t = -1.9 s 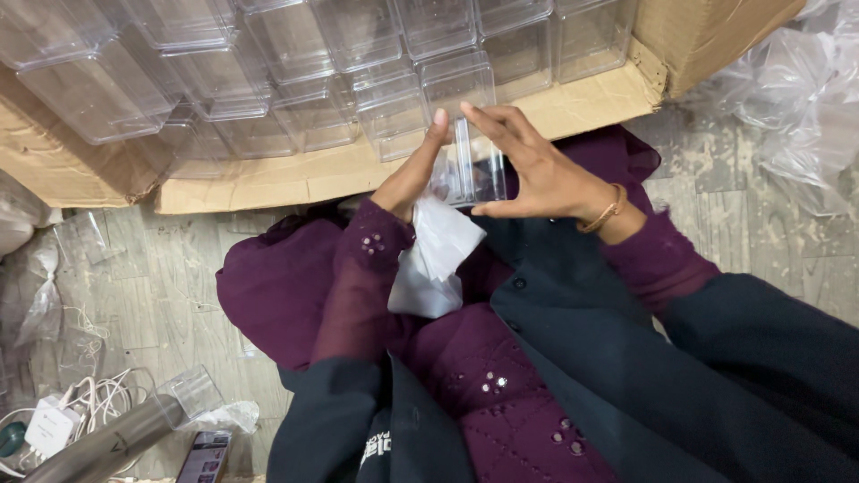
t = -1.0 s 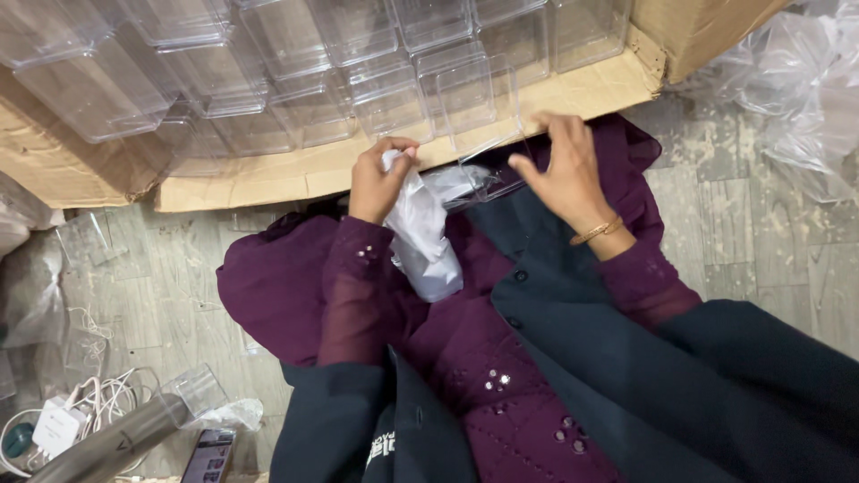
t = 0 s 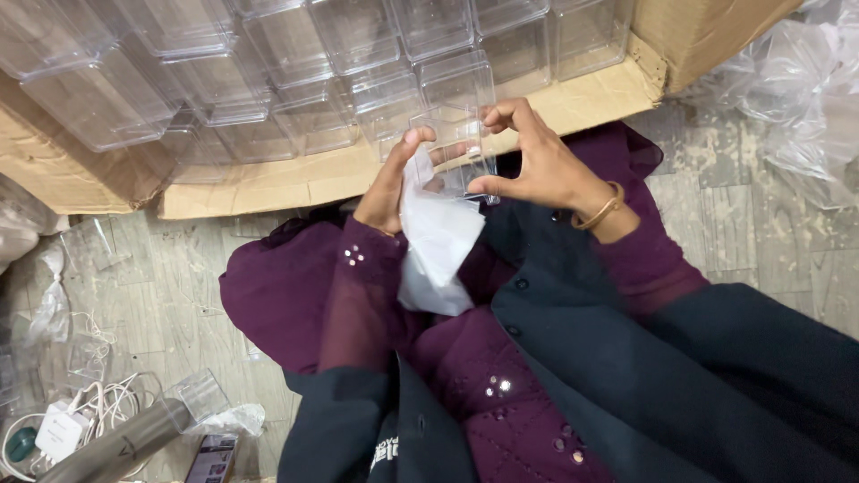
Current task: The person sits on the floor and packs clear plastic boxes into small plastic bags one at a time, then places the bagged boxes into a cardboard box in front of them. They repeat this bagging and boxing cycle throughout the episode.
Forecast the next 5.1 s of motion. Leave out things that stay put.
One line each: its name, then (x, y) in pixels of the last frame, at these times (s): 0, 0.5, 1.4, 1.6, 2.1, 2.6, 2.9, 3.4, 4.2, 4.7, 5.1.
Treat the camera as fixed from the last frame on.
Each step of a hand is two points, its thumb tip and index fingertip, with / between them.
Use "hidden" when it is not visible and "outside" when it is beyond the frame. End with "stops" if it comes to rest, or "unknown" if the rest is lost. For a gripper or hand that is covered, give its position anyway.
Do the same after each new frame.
bunch of whitish plastic bags: (438, 241) (436, 243) (437, 221) (442, 225) (451, 223) (443, 235) (448, 219) (451, 245) (468, 213) (469, 212) (457, 229)
clear plastic box: (463, 154) (466, 146) (464, 107) (466, 95) stops
small clear plastic bag: hidden hidden hidden hidden (473, 179) (489, 203) (484, 152) (513, 172) (717, 114) stops
left hand: (411, 132)/(435, 135) (429, 127)/(465, 126) (410, 131)/(429, 131) (422, 138)/(446, 153) (450, 140)/(440, 143) (436, 139)/(428, 150) (438, 102)/(430, 87) (476, 141)/(470, 129) (462, 118)/(482, 132) (468, 127)/(469, 129) (465, 130)/(455, 137)
right hand: (475, 186)/(490, 114) (483, 212)/(479, 83) (452, 144)/(507, 59) (474, 113)/(507, 51) (492, 146)/(491, 142) (548, 119)/(548, 137) (527, 75)/(512, 61) (540, 132)/(521, 137) (674, 112)/(726, 85) (502, 144)/(499, 130) (502, 137)/(497, 134)

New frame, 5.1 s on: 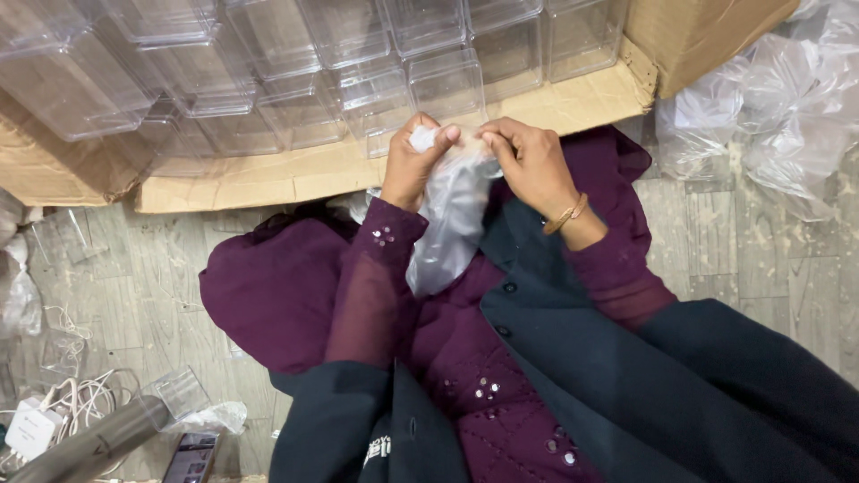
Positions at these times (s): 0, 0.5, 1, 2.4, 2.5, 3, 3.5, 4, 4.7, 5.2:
bunch of whitish plastic bags: (443, 228) (422, 215) (457, 227) (455, 174) (462, 169) (462, 190) (407, 202) (447, 231) (389, 203) (262, 166)
small clear plastic bag: (466, 174) (475, 143) (503, 174) (721, 175) (701, 172) (701, 172) hidden hidden hidden hidden
small clear plastic bag: hidden hidden hidden hidden hidden (465, 146) (414, 156) (476, 190) (729, 121) (703, 104)
left hand: (452, 128)/(443, 136) (429, 107)/(420, 108) (458, 135)/(465, 128) (421, 59)/(445, 75) (430, 57)/(452, 77) (469, 88)/(466, 93) (369, 103)/(354, 102) (422, 145)/(428, 139) (334, 150)/(319, 122) (149, 128)/(138, 120)
right hand: (490, 137)/(485, 134) (511, 68)/(506, 66) (553, 117)/(549, 112) (572, 96)/(595, 43) (507, 125)/(516, 74) (496, 87)/(491, 92) (444, 81)/(434, 74) (506, 128)/(503, 119) (789, 131)/(774, 118) outside

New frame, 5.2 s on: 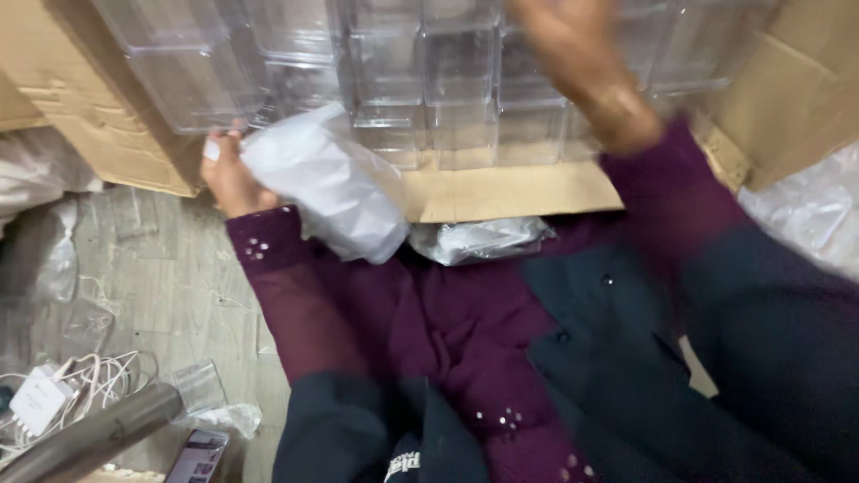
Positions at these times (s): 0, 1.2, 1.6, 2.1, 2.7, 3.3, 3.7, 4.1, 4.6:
bunch of whitish plastic bags: (329, 181) (355, 221) (401, 270) (392, 212) (411, 243) (433, 287) (453, 272) (442, 262) (452, 276)
row of clear plastic boxes: (389, 67) (336, 46) (503, 154) (468, 158) hidden hidden hidden hidden hidden
row of clear plastic boxes: hidden hidden (469, 74) (322, 45) (501, 118) (528, 160) (533, 168) (530, 160) (536, 160)
left hand: (235, 130)/(225, 120) (293, 163)/(278, 134) (365, 186)/(355, 157) (329, 141)/(332, 126) (367, 184)/(361, 139) (412, 199)/(408, 165) (432, 165)/(434, 154) (414, 175)/(391, 161) (422, 184)/(412, 168)
right hand: (536, 29)/(544, 23) (508, 0)/outside (630, 161)/(663, 127) outside (649, 107)/(677, 76) (629, 186)/(655, 144) (598, 175)/(610, 149) (622, 193)/(651, 158) (487, 198)/(495, 171)

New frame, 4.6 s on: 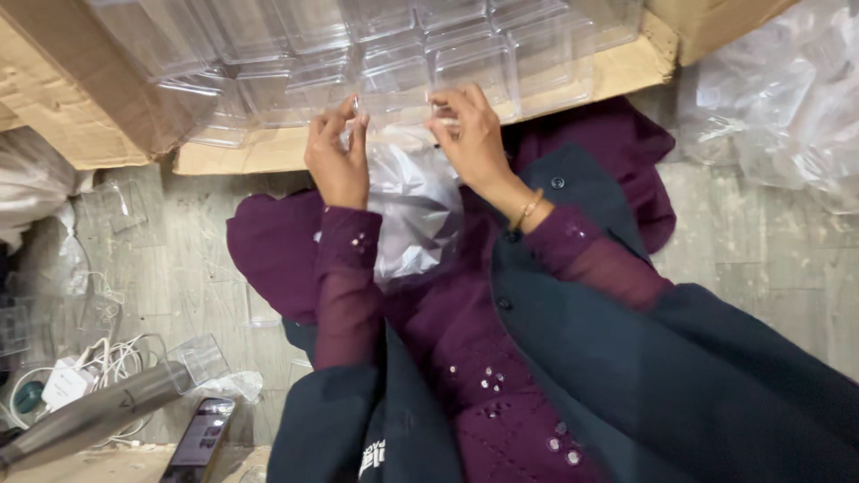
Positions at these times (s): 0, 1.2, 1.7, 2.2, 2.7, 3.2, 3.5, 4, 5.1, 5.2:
bunch of whitish plastic bags: (412, 212) (419, 213) (420, 210) (420, 206) (413, 204) (464, 186) (466, 194) (472, 215) (439, 186) (446, 180)
small clear plastic bag: hidden hidden hidden hidden hidden (483, 156) (485, 156) (498, 172) (592, 141) (583, 180)
left hand: (366, 121)/(353, 107) (375, 119)/(364, 117) (377, 118)/(366, 114) (378, 122)/(371, 117) (370, 113)/(333, 91) (428, 86)/(459, 90) (457, 101)/(465, 91) (463, 99)/(467, 129) (549, 96)/(543, 97) (570, 92)/(558, 102)
right hand: (430, 126)/(432, 96) (439, 114)/(445, 104) (440, 109)/(449, 103) (440, 111)/(449, 104) (440, 105)/(449, 97) (484, 128)/(477, 112) (495, 128)/(495, 122) (529, 118)/(524, 131) (639, 94)/(614, 105) (646, 124)/(588, 145)

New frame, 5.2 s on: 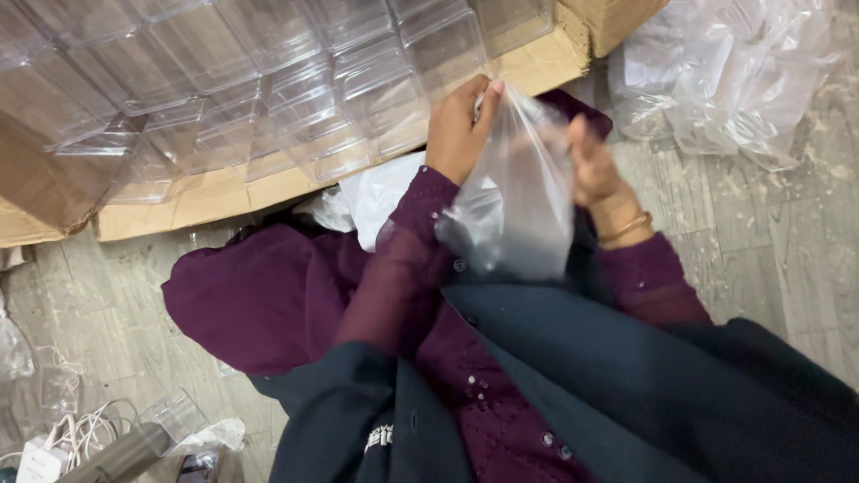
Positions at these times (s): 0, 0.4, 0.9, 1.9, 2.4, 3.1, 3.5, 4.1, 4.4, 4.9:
bunch of whitish plastic bags: (389, 199) (481, 189) (468, 179) (401, 206) (411, 212) (376, 198) (466, 186) (372, 213) (362, 214) (368, 230)
small clear plastic bag: (517, 188) (671, 89) (683, 63) (683, 63) (683, 63) (683, 63) hidden hidden hidden hidden
small clear plastic bag: hidden hidden hidden (415, 152) (433, 167) (504, 193) (685, 94) hidden hidden hidden
left hand: (497, 93)/(489, 103) (496, 104)/(506, 104) (457, 91)/(477, 95) (361, 120)/(359, 126) (384, 134)/(378, 97) (490, 103)/(486, 99) (464, 109)/(467, 109) (304, 146)/(335, 145) (276, 140)/(312, 141) (318, 152)/(315, 154)
right hand: (574, 118)/(523, 145) (737, 99)/(713, 93) (493, 139)/(497, 116) (480, 86)/(475, 106) (482, 92)/(468, 73) (568, 157)/(545, 152) (697, 139)/(678, 145) (621, 43)/(634, 21) (352, 173)/(339, 144) (363, 149)/(359, 139)

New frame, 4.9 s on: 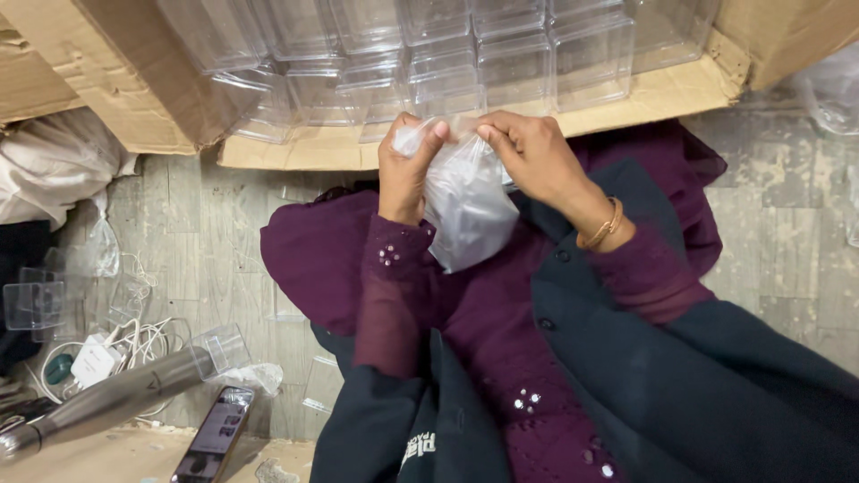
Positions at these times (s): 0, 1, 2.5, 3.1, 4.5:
bunch of whitish plastic bags: (466, 212) (444, 208) (280, 181) (470, 172) (490, 215)
small clear plastic bag: (467, 164) (463, 154) hidden outside outside
clear plastic box: (255, 107) (255, 107) (268, 110) (499, 103) hidden
left hand: (443, 126)/(436, 129) (408, 110)/(392, 94) (240, 124)/(220, 94) (475, 94)/(467, 68) (478, 129)/(483, 120)
right hand: (483, 133)/(479, 124) (494, 92)/(475, 75) unknown

